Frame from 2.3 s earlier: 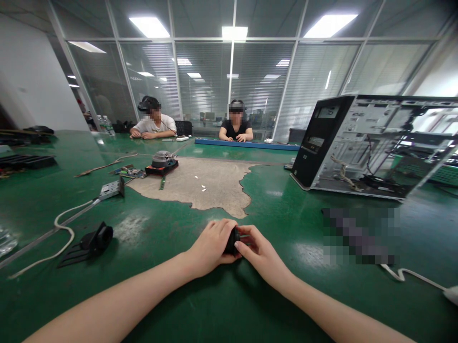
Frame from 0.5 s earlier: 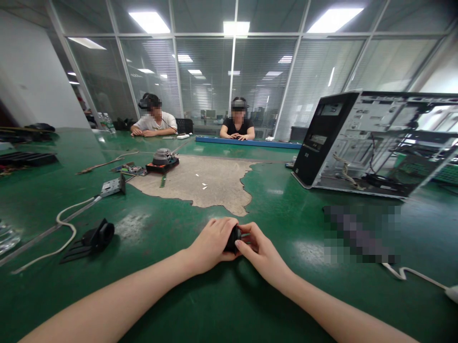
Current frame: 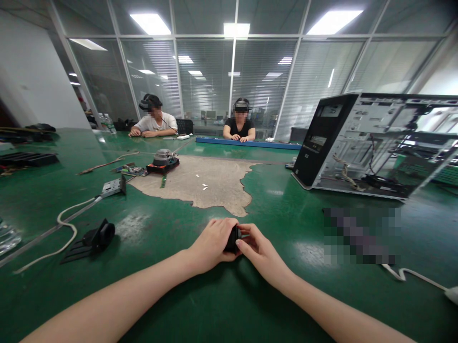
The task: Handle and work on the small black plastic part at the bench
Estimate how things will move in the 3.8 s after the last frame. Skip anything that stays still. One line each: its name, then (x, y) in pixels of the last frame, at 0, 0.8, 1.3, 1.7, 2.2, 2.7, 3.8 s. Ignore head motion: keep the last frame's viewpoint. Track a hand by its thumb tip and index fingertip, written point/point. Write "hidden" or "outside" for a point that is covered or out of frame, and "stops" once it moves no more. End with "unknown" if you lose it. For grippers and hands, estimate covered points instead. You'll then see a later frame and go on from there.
left hand: (235, 251)/(241, 228) (234, 251)/(242, 229) (234, 252)/(242, 229) (235, 252)/(241, 228) (238, 256)/(243, 223) (240, 260)/(242, 216) (236, 253)/(241, 226)
right hand: (238, 242)/(235, 230) (239, 241)/(238, 235) (238, 241)/(240, 232) (240, 236)/(243, 232) (235, 239)/(244, 235) (238, 237)/(247, 234) (239, 242)/(242, 236)

